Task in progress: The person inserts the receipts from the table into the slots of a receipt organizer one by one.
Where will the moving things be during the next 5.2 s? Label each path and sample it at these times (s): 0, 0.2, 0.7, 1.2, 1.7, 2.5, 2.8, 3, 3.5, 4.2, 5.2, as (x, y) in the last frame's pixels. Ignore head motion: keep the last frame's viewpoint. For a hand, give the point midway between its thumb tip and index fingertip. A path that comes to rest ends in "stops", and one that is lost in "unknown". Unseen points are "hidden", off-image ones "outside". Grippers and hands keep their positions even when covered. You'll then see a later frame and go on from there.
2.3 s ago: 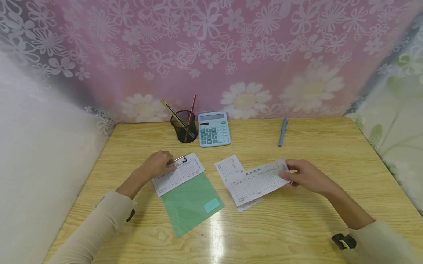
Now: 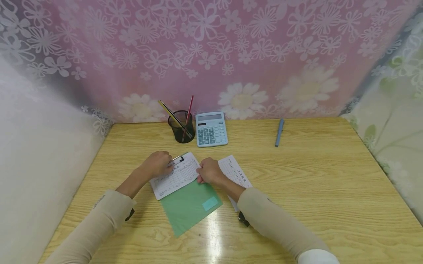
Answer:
right hand: (202, 172) (202, 170) (200, 168) (200, 168) (201, 169) (240, 173) (252, 185) (252, 190) (257, 191) (257, 192) (262, 180)

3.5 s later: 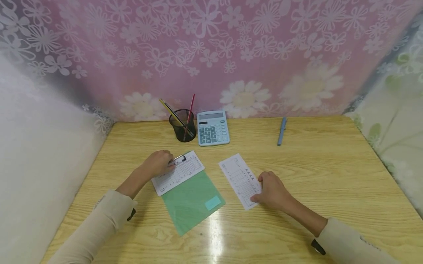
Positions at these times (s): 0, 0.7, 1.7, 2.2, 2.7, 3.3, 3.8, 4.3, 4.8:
white paper receipt: (242, 181) (240, 181) (241, 177) (241, 168) (229, 160) (203, 169) (186, 178) (179, 179) (179, 178)
right hand: (259, 190) (260, 192) (264, 179) (264, 167) (254, 159) (228, 162) (211, 170) (205, 169) (204, 168)

